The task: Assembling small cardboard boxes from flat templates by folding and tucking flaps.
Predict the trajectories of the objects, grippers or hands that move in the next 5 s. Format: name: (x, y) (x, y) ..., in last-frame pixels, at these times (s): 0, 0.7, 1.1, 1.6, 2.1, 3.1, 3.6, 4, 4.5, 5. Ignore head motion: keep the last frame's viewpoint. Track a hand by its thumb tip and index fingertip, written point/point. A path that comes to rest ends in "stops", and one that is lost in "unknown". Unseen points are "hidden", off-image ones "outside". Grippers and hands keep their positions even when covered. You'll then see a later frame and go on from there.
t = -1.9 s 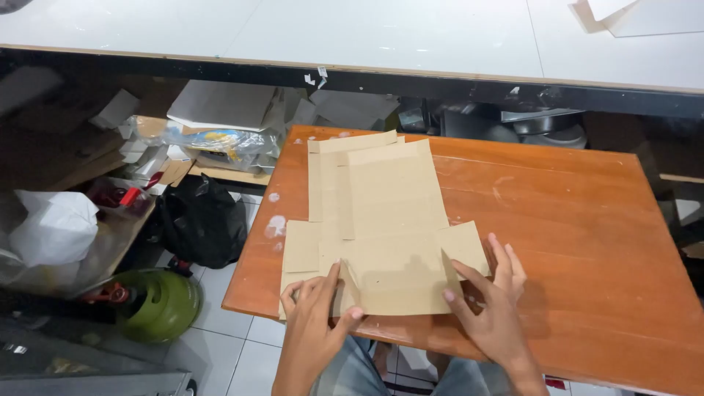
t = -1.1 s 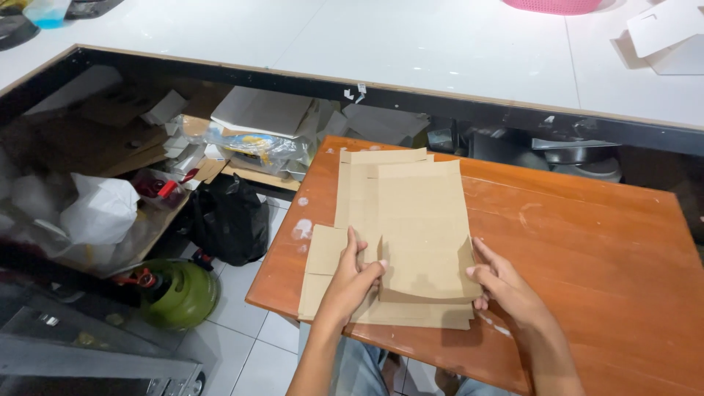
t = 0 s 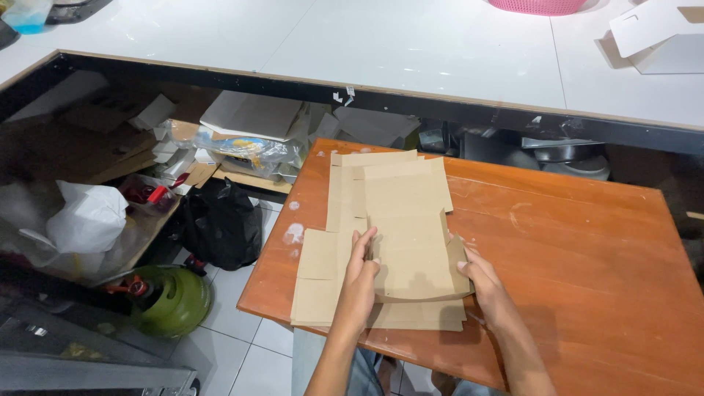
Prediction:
brown cardboard box template: (414, 231) (416, 227) (431, 273) (437, 274) (429, 269) (433, 270) stops
left hand: (373, 264)/(376, 227) (375, 266)/(362, 229) (389, 266)/(389, 240) (410, 316)/(371, 231) (405, 302)/(362, 224) (413, 302)/(376, 225) (389, 291)/(387, 236) (394, 289)/(381, 244) (400, 303)/(369, 268) (374, 292)/(386, 246)
right hand: (462, 265)/(443, 235) (473, 274)/(461, 238) (470, 274)/(456, 238) (474, 264)/(457, 232) (481, 262)/(463, 228) (474, 270)/(463, 239) (479, 267)/(474, 235) (487, 271)/(477, 259) (513, 270)/(467, 252) (500, 280)/(463, 265)

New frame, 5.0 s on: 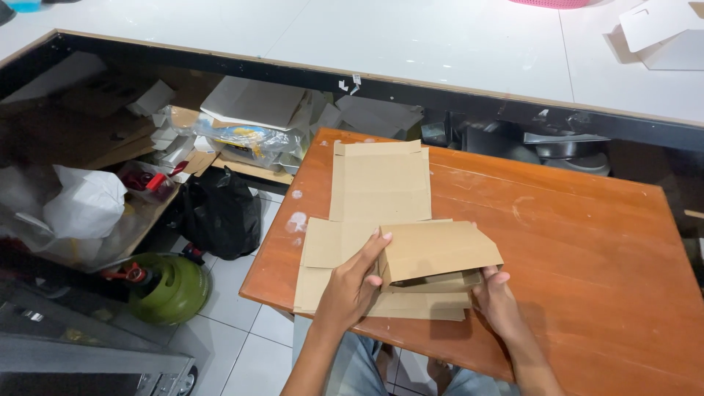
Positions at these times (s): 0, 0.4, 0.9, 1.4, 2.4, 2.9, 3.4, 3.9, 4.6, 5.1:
brown cardboard box template: (438, 255) (435, 255) (435, 255) (433, 255) (428, 248) (426, 255) (430, 255) (428, 252) (427, 248) (424, 246)
left hand: (378, 280)/(390, 235) (382, 287)/(385, 232) (382, 269)/(386, 234) (377, 270)/(382, 236) (395, 283)/(391, 243) (390, 281)/(390, 248) (410, 296)/(394, 250) (404, 280)/(398, 242) (399, 282)/(385, 217) (395, 291)/(383, 218)
right hand: (501, 271)/(463, 257) (493, 268)/(469, 229) (478, 261)/(481, 226) (484, 275)/(483, 231) (480, 267)/(469, 233) (467, 294)/(467, 257) (484, 287)/(477, 261) (470, 290)/(469, 263) (463, 283)/(490, 220) (457, 294)/(465, 214)

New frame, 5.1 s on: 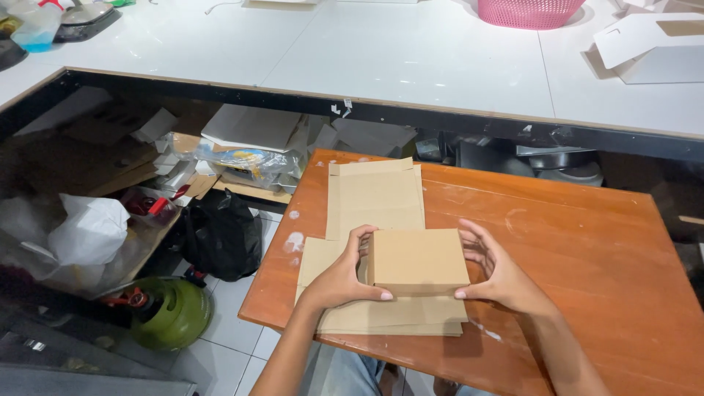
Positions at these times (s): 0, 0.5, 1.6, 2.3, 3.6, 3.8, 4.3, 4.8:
brown cardboard box template: (418, 261) (412, 265) (413, 263) (417, 263) (416, 256) (418, 239) (377, 92) (351, 61)
left hand: (389, 306)/(376, 235) (398, 303)/(381, 228) (395, 316)/(379, 212) (410, 299)/(407, 251) (405, 285)/(374, 210) (409, 256)/(372, 197) (355, 105)/(331, 66) (329, 63)/(309, 27)
right hand: (453, 307)/(458, 227) (447, 315)/(448, 240) (441, 304)/(439, 239) (486, 263)/(470, 229) (426, 289)/(444, 222) (425, 264)/(445, 206) (381, 109)/(408, 53) (350, 71)/(378, 32)

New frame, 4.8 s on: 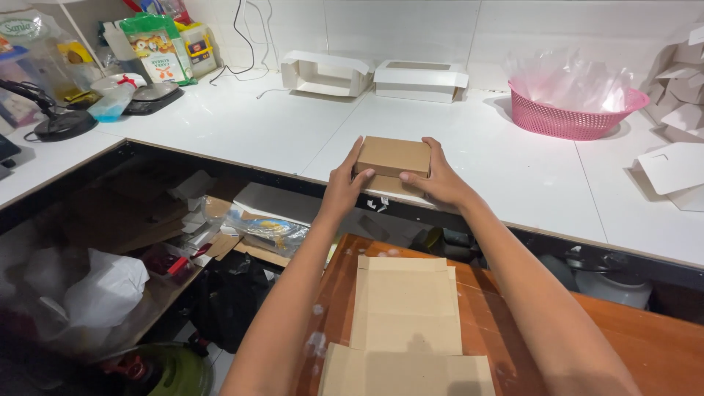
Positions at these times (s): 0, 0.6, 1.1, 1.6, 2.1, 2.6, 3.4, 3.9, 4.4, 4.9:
brown cardboard box template: (407, 341) (407, 341) (407, 341) (416, 389) outside outside outside outside outside outside
left hand: (375, 170)/(359, 135) (358, 167)/(346, 135) (336, 390)/(331, 349) outside/(319, 387) outside/(330, 390) outside/(327, 390) outside outside outside outside
right hand: (395, 178)/(423, 141) (391, 183)/(428, 126) (492, 395)/(485, 361) outside outside outside outside outside outside outside

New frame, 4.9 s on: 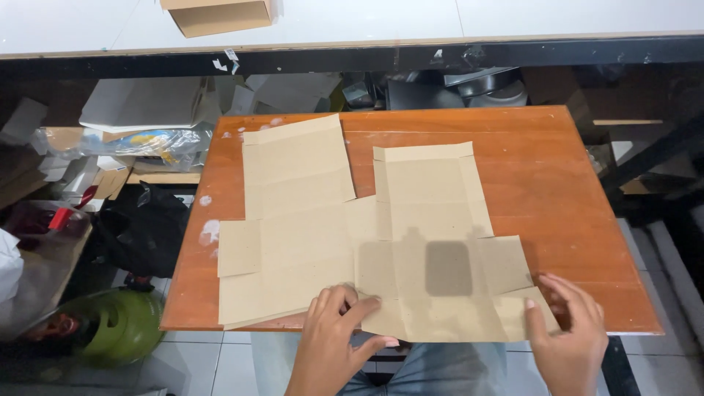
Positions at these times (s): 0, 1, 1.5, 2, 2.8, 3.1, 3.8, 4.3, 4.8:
brown cardboard box template: (438, 244) (441, 247) (441, 242) (443, 242) (442, 231) (452, 222) (458, 217) (461, 215) (459, 208)
left hand: (395, 338)/(377, 306) (408, 346)/(383, 331) (396, 332)/(409, 317) (382, 307)/(379, 288) (414, 302)/(376, 249) (412, 282)/(382, 245) (422, 264)/(402, 227) (419, 237)/(411, 230) (418, 230)/(402, 234)
right hand: (527, 302)/(536, 281) (513, 308)/(536, 257) (495, 304)/(482, 261) (497, 311)/(476, 275) (504, 275)/(498, 249) (512, 265)/(498, 274) (510, 251)/(516, 236) (512, 251)/(534, 209) (513, 245)/(492, 232)

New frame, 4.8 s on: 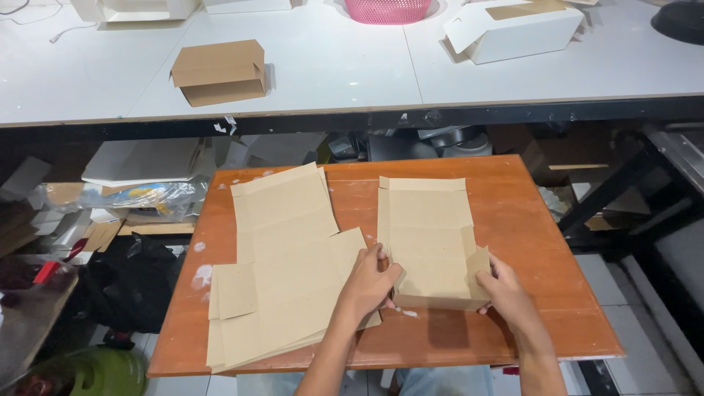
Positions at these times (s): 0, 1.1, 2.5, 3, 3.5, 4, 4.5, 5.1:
brown cardboard box template: (431, 244) (428, 246) (431, 227) (450, 291) (440, 287) (445, 293) (441, 287) (442, 286)
left hand: (395, 265)/(381, 269) (395, 264)/(387, 236) (379, 272)/(377, 246) (407, 281)/(392, 258) (393, 266)/(392, 259) (415, 351)/(396, 251) (420, 317)/(393, 247) (423, 319)/(390, 250)
right hand: (480, 276)/(463, 266) (476, 268)/(460, 250) (480, 241)/(483, 241) (485, 261)/(485, 252) (473, 268)/(463, 255) (480, 266)/(473, 250) (479, 278)/(473, 249) (483, 282)/(474, 252)

